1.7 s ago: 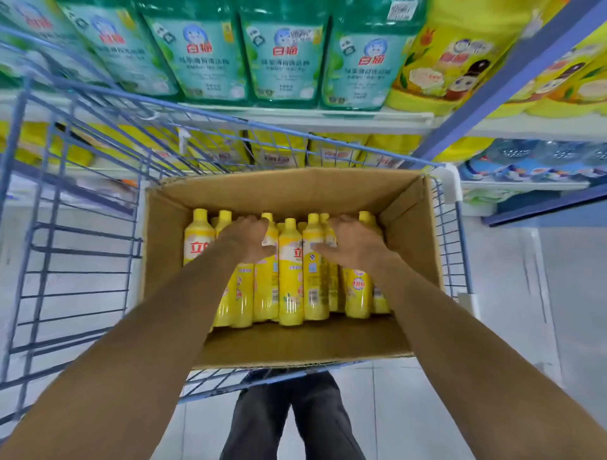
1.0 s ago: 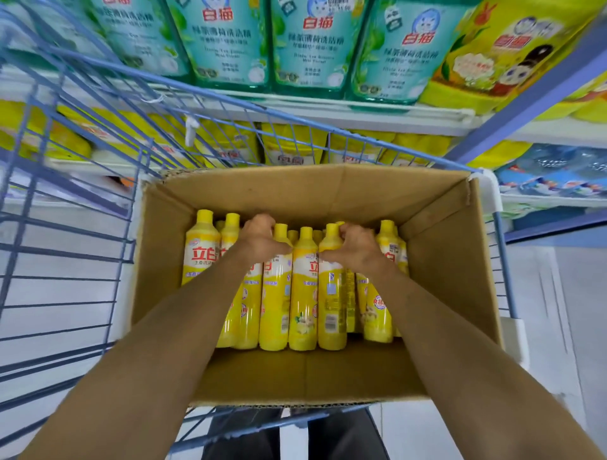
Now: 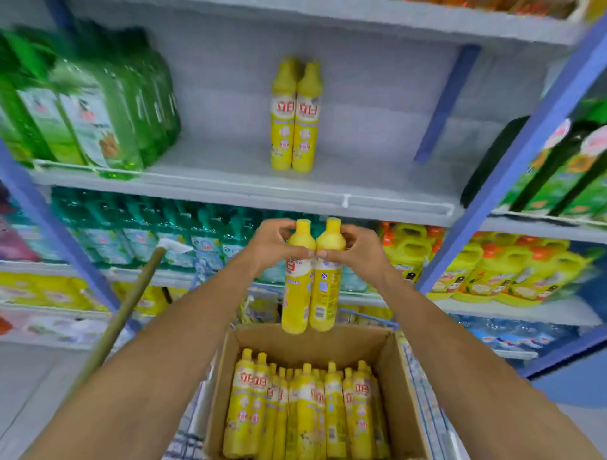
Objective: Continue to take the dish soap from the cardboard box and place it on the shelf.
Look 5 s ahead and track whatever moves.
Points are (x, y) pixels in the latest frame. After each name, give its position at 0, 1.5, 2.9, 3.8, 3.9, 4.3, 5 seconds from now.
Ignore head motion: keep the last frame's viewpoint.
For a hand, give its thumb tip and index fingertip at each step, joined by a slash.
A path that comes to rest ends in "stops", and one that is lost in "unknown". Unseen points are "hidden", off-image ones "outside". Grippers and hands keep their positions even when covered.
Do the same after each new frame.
yellow dish soap bottle: (299, 277) (272, 124) (277, 131) (278, 129) stops
yellow dish soap bottle: (326, 275) (299, 127) (303, 132) stops
left hand: (309, 252)/(303, 234) (281, 114)/(276, 97) (286, 160)/(271, 145) (286, 162)/(274, 145) (283, 163)/(274, 145) (284, 161)/(272, 144) (286, 155)/(271, 141)
right hand: (317, 252)/(329, 237) (286, 121)/(306, 100) (290, 140)/(307, 129) (290, 157)/(310, 145) (293, 159)/(307, 143) (291, 158)/(305, 149) (289, 153)/(303, 146)

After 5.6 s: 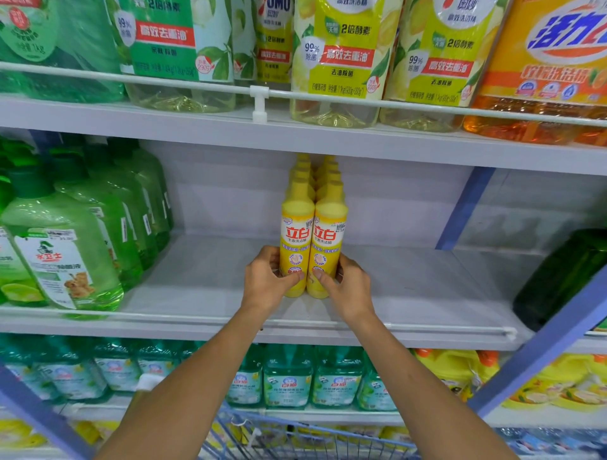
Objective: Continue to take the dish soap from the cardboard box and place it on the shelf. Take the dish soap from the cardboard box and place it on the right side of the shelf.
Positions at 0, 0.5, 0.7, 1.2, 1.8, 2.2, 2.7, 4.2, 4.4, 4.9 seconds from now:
yellow dish soap bottle: (296, 240) (295, 240) (294, 241) (300, 189) stops
yellow dish soap bottle: (326, 241) (326, 241) (326, 243) (335, 190) stops
yellow dish soap bottle: hidden hidden hidden hidden outside outside outside outside outside (325, 349)
yellow dish soap bottle: hidden hidden hidden hidden outside outside outside outside outside (375, 345)
left hand: (305, 275)/(286, 256) (304, 275)/(286, 255) (303, 280)/(281, 260) (301, 354)/(284, 301) outside/(380, 452) outside outside outside/(359, 439) (372, 453)/(359, 400) (335, 310)/(324, 244)
right hand: (312, 272)/(324, 258) (314, 274)/(326, 260) (319, 274)/(341, 261) (329, 344)/(343, 302) outside/(447, 425) outside outside outside (378, 449)/(398, 419) (343, 314)/(363, 275)

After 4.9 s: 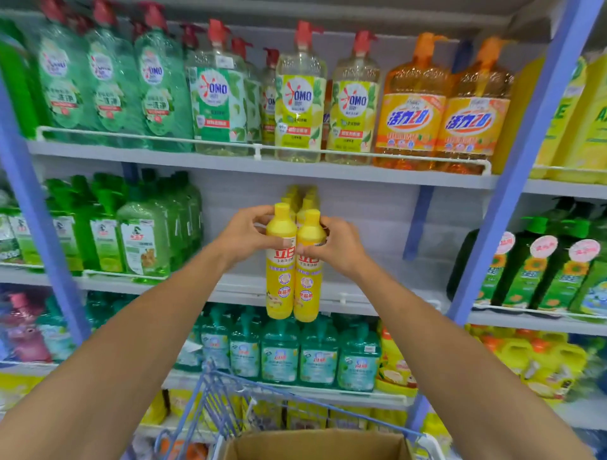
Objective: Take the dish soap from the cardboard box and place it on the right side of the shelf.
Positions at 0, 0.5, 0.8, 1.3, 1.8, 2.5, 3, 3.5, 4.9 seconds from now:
yellow dish soap bottle: (281, 262) (271, 230) (271, 228) (274, 242) stops
yellow dish soap bottle: (308, 266) (298, 237) (296, 234) (297, 246) stops
left hand: (288, 246)/(286, 217) (280, 216)/(278, 192) (281, 216)/(277, 195) (284, 231)/(278, 214) (286, 254)/(277, 237) (285, 258)/(275, 244) (285, 258)/(274, 244) (287, 260)/(276, 247) (284, 288)/(278, 261)
right hand: (294, 251)/(308, 236) (286, 223)/(303, 211) (285, 223)/(302, 211) (288, 235)/(303, 219) (296, 244)/(308, 230) (293, 248)/(306, 235) (293, 253)/(307, 242) (296, 255)/(308, 241) (299, 284)/(308, 259)

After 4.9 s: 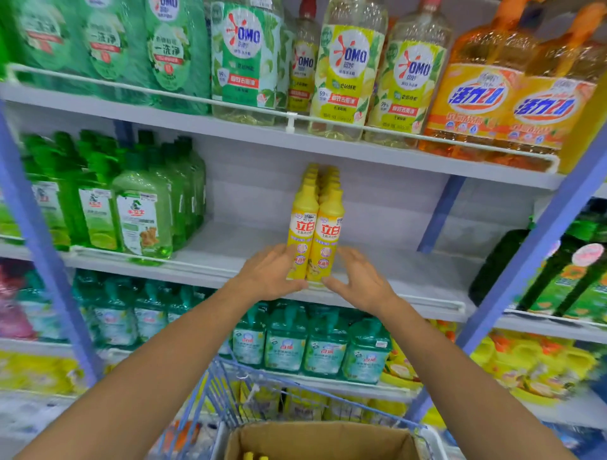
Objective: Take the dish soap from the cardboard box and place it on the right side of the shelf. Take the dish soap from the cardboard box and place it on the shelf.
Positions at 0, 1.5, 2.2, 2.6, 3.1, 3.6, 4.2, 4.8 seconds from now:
left hand: (308, 284)/(299, 251) outside outside outside outside outside outside outside
right hand: (325, 280)/(334, 252) outside outside outside outside outside outside outside

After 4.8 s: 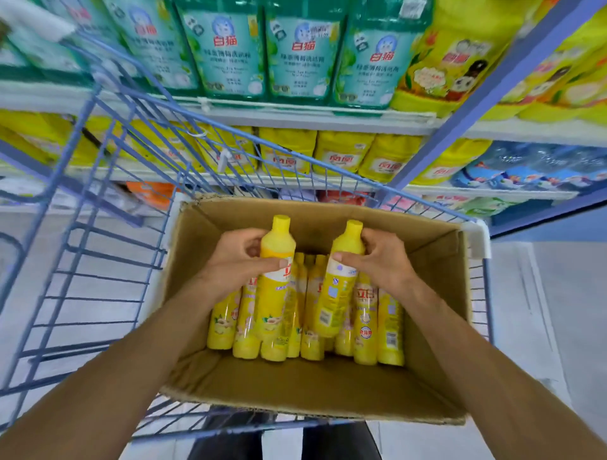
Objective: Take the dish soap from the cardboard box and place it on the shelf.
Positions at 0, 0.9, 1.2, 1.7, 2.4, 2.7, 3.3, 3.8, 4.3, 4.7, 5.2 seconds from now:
yellow dish soap bottle: (275, 277) hidden hidden hidden hidden hidden hidden hidden outside outside outside
yellow dish soap bottle: (338, 279) hidden hidden hidden hidden hidden hidden hidden outside outside outside

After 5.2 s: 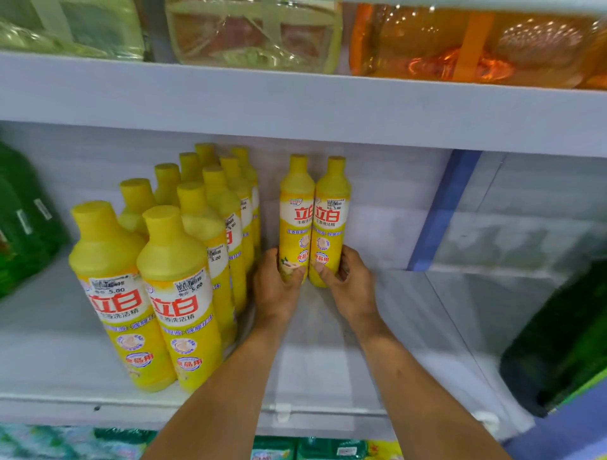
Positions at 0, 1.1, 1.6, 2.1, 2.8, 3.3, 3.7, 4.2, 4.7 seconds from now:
left hand: (307, 266)/(288, 252) (305, 263)/(287, 250) (306, 263)/(289, 250) (304, 265)/(289, 251) (325, 342)/(301, 297) outside unknown
right hand: (317, 264)/(329, 247) (312, 264)/(328, 245) (313, 265)/(327, 247) (313, 267)/(328, 249) (337, 336)/(352, 287) outside unknown

